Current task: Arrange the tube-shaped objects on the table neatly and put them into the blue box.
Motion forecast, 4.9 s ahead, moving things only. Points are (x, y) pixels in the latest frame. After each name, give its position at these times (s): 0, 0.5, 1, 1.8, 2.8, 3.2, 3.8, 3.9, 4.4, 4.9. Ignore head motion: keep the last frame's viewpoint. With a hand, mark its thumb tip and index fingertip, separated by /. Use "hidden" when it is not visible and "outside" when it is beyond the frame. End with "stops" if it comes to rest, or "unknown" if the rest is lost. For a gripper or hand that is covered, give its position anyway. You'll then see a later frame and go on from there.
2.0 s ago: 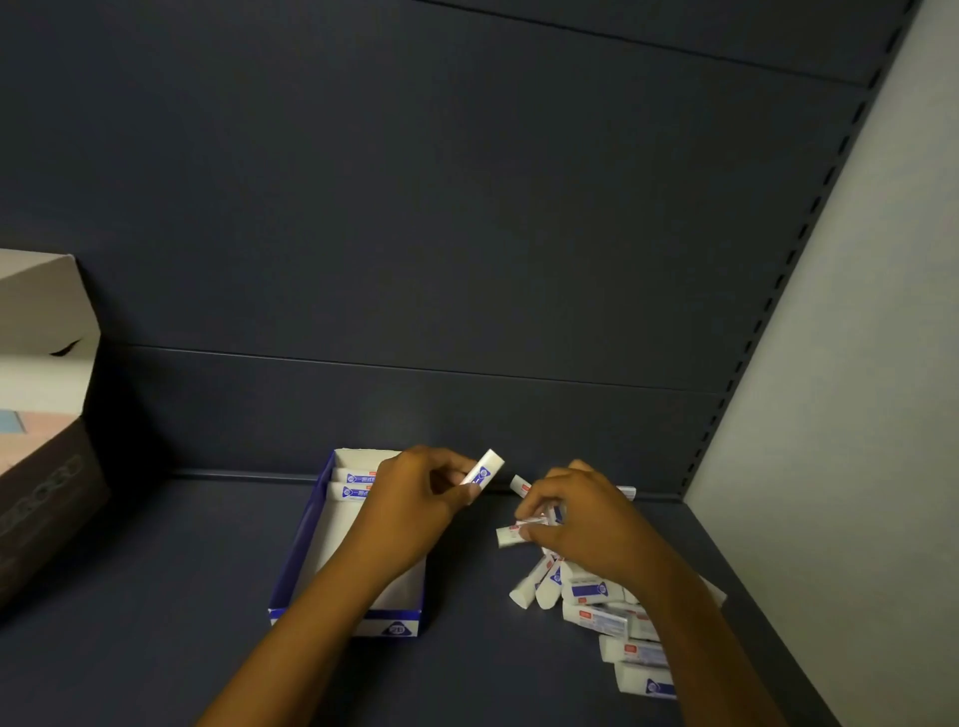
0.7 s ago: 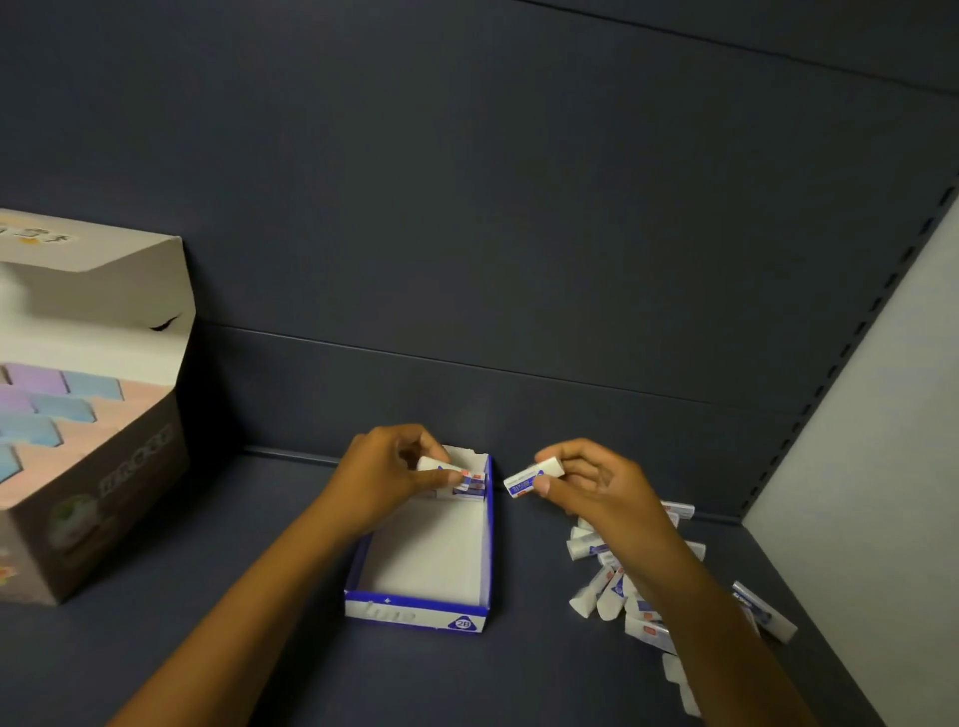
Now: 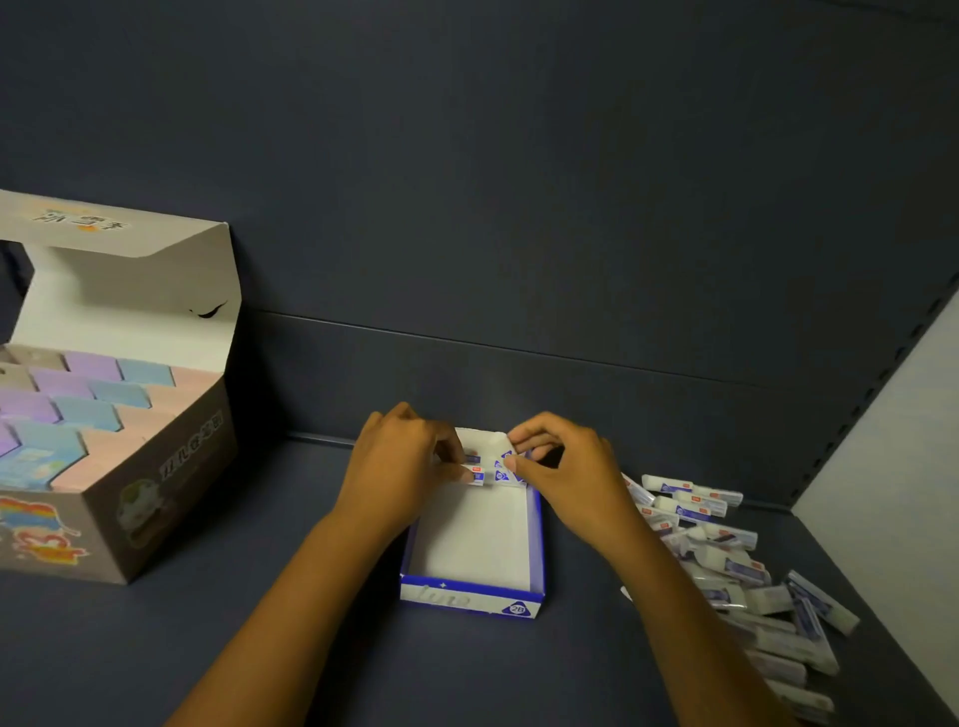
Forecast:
small white tube with blue label: (509, 466) (508, 477) (505, 482) stops
left hand: (474, 456)/(460, 441) (467, 459)/(459, 448) (464, 458)/(463, 444) (460, 456)/(459, 439) (458, 455)/(457, 441) (485, 452)/(492, 425) (633, 476)/(646, 451) (637, 483)/(646, 460) (630, 476)/(639, 453) (644, 477)/(654, 464)
right hand: (506, 455)/(517, 442) (504, 467)/(501, 452) (502, 469)/(494, 450) (512, 473)/(514, 447) (505, 468)/(511, 450) (598, 468)/(600, 436) (686, 486)/(683, 466) (690, 485)/(688, 467) (701, 482)/(692, 477) (693, 497)/(686, 493)

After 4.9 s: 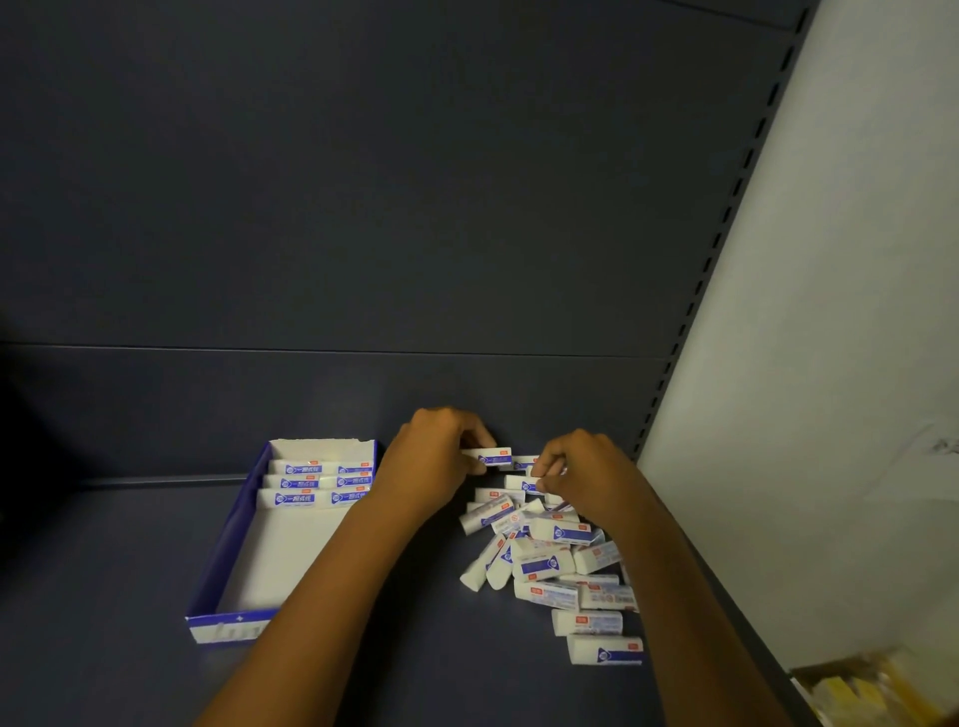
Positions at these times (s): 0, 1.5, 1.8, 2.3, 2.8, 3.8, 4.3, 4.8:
small white tube with blue label: (485, 457) (289, 495) (285, 508) (290, 517) (292, 519) (288, 518) stops
small white tube with blue label: (529, 484) (332, 469) (338, 492) (336, 508) (333, 514) (334, 515) stops
left hand: (484, 461)/(493, 447) (279, 494)/(285, 475) (281, 487)/(291, 464) (286, 492)/(289, 468) (289, 493)/(294, 474) (289, 489)/(290, 470) (350, 464)/(347, 451) (480, 473)/(484, 454)
right hand: (539, 472)/(535, 469) (344, 463)/(348, 451) (346, 483)/(349, 471) (338, 495)/(346, 473) (323, 498)/(332, 471) (336, 486)/(343, 477) (431, 453)/(428, 436) (539, 473)/(532, 458)

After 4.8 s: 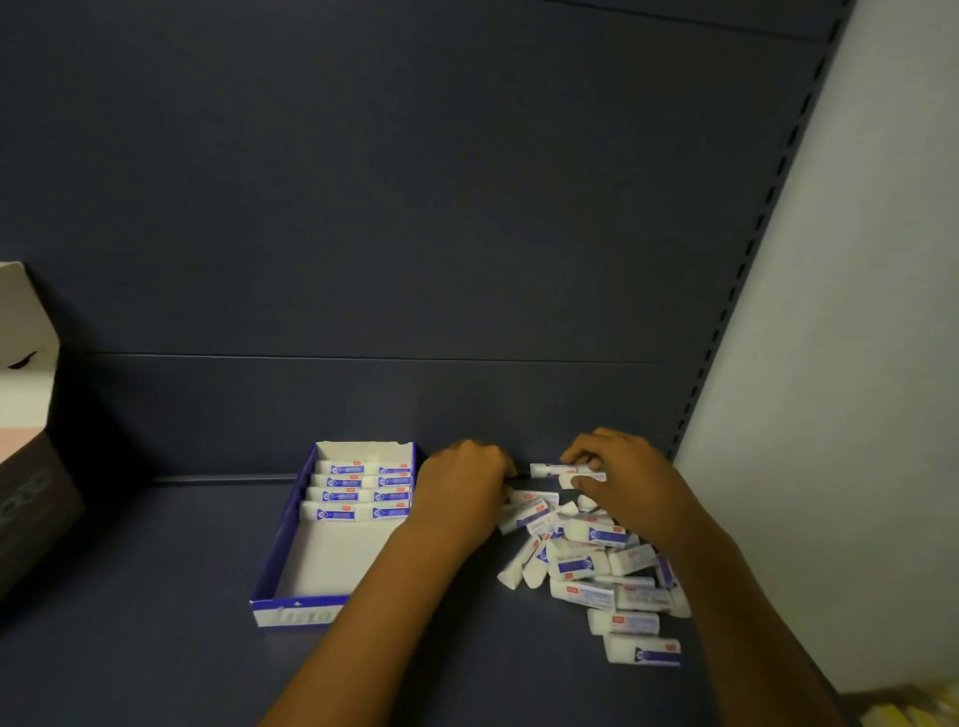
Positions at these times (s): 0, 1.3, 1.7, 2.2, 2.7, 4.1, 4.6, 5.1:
small white tube with blue label: (532, 498) (533, 472) (525, 455) (455, 448) (355, 478) (319, 530) stops
small white tube with blue label: (581, 480) (584, 482) (574, 465) (550, 456) (485, 461) (371, 520) (372, 526) (364, 528)
left hand: (514, 475)/(517, 457) (518, 473)/(533, 454) (512, 460)/(523, 440) (445, 456)/(455, 433) (352, 489)/(359, 472) (334, 507)/(338, 487) (331, 511)/(337, 489) (325, 511)/(330, 491)
right hand: (571, 476)/(565, 461) (590, 475)/(586, 464) (579, 460)/(578, 454) (547, 469)/(546, 445) (485, 475)/(487, 453) (361, 519)/(370, 491) (360, 518)/(368, 488) (365, 504)/(371, 492)

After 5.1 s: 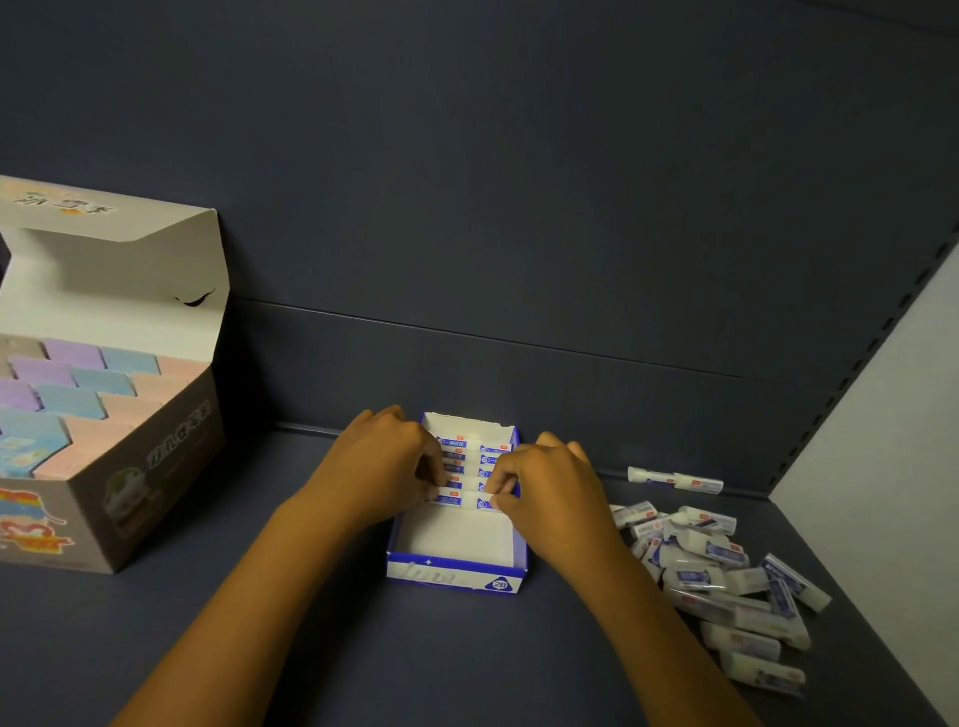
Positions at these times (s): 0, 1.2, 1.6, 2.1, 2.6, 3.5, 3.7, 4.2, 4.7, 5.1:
small white tube with blue label: (634, 514) (634, 514) (639, 516) (609, 471) (596, 469) (490, 460) (458, 461) (439, 495) (429, 510) (435, 512)
small white tube with blue label: hidden hidden hidden (633, 513) (631, 513) (586, 475) (549, 470) (488, 474) (482, 500) (478, 502)
left hand: (447, 480)/(449, 462) (594, 489)/(593, 469) (641, 521)/(631, 493) (595, 469)/(594, 448) (581, 468)/(579, 445) (476, 455)/(481, 442) (443, 459)/(452, 440) (423, 494)/(434, 478) (424, 492)/(432, 469) (441, 502)/(452, 475)
right hand: (485, 480)/(487, 469) (663, 481)/(659, 471) (672, 480)/(668, 476) (658, 484)/(650, 478) (644, 506)/(638, 493) (600, 482)/(596, 470) (565, 475)/(560, 462) (500, 472)/(505, 458) (491, 491)/(497, 474) (487, 489)/(491, 475)

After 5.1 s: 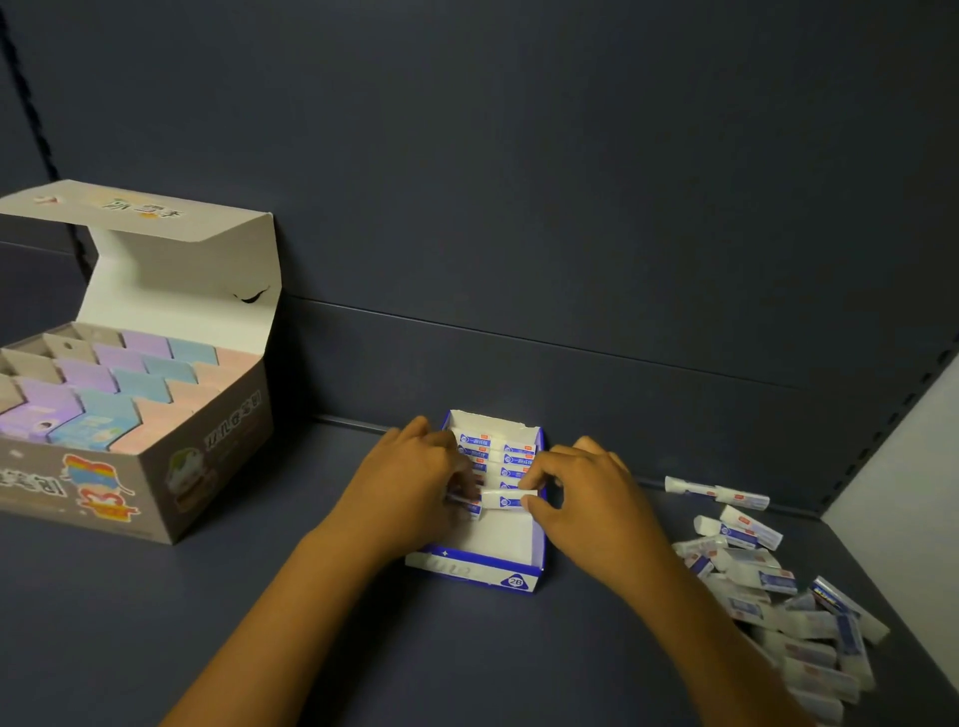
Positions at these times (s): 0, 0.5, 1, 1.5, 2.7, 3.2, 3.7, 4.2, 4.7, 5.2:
small white tube with blue label: (671, 572) (671, 572) (671, 572) (671, 572) (671, 572) (671, 572) (671, 572) (677, 570) (684, 568) (667, 539)
small white tube with blue label: (766, 579) (766, 579) (766, 579) (766, 579) (766, 579) (766, 579) (766, 579) (766, 579) (766, 579) (778, 627)
left hand: (472, 498)/(484, 473) (475, 485)/(482, 467) (476, 488)/(481, 469) (473, 488)/(474, 469) (468, 490)/(482, 457) (469, 491)/(482, 460) (460, 489)/(467, 466) (545, 503)/(547, 477) (698, 570)/(682, 547) (655, 538)/(670, 517)
right hand: (518, 488)/(522, 475) (506, 497)/(510, 479) (502, 495)/(501, 477) (503, 496)/(506, 480) (501, 499)/(504, 467) (500, 500)/(504, 465) (494, 494)/(502, 480) (606, 529)/(606, 498) (788, 650)/(787, 573) (771, 631)/(773, 561)

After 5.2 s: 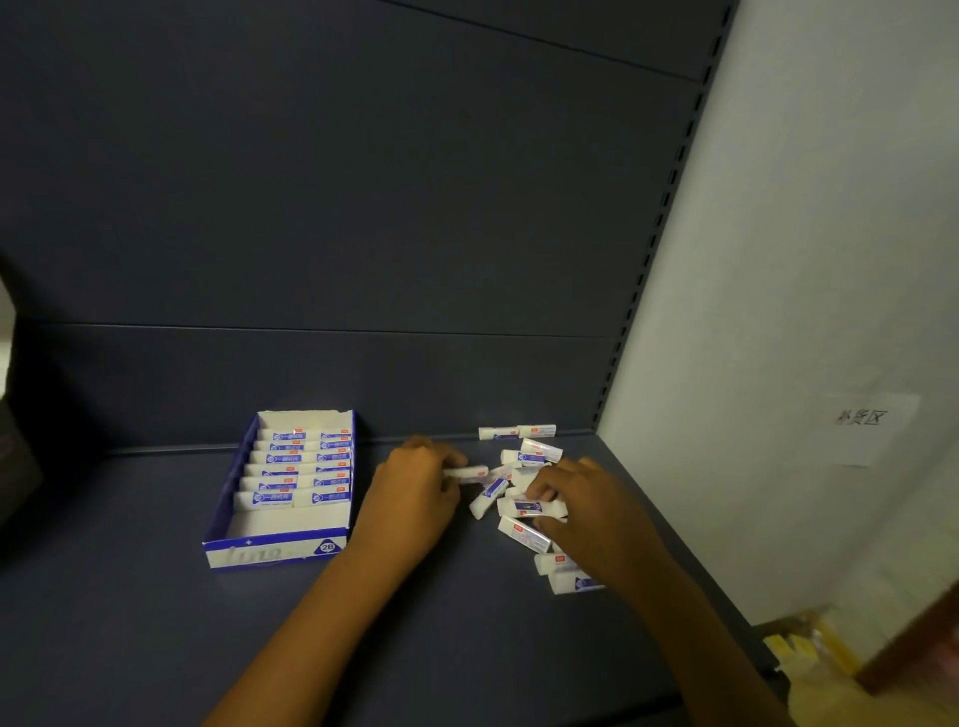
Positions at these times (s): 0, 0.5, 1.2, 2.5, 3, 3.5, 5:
small white tube with blue label: (466, 474) (462, 449) (334, 410) (262, 502) (262, 513) stops
small white tube with blue label: (529, 508) (517, 491) (406, 444) (296, 444) (298, 472) (300, 491) (310, 511)
left hand: (456, 476)/(468, 456) (455, 458)/(463, 433) (324, 415)/(325, 400) (261, 503)/(277, 477) (264, 504)/(273, 482) (272, 500)/(274, 483) (261, 486)/(263, 462)
right hand: (543, 518)/(545, 468) (504, 515)/(537, 472) (412, 455)/(416, 435) (304, 460)/(313, 440) (303, 470)/(308, 451) (303, 483)/(306, 465) (322, 484)/(322, 448)

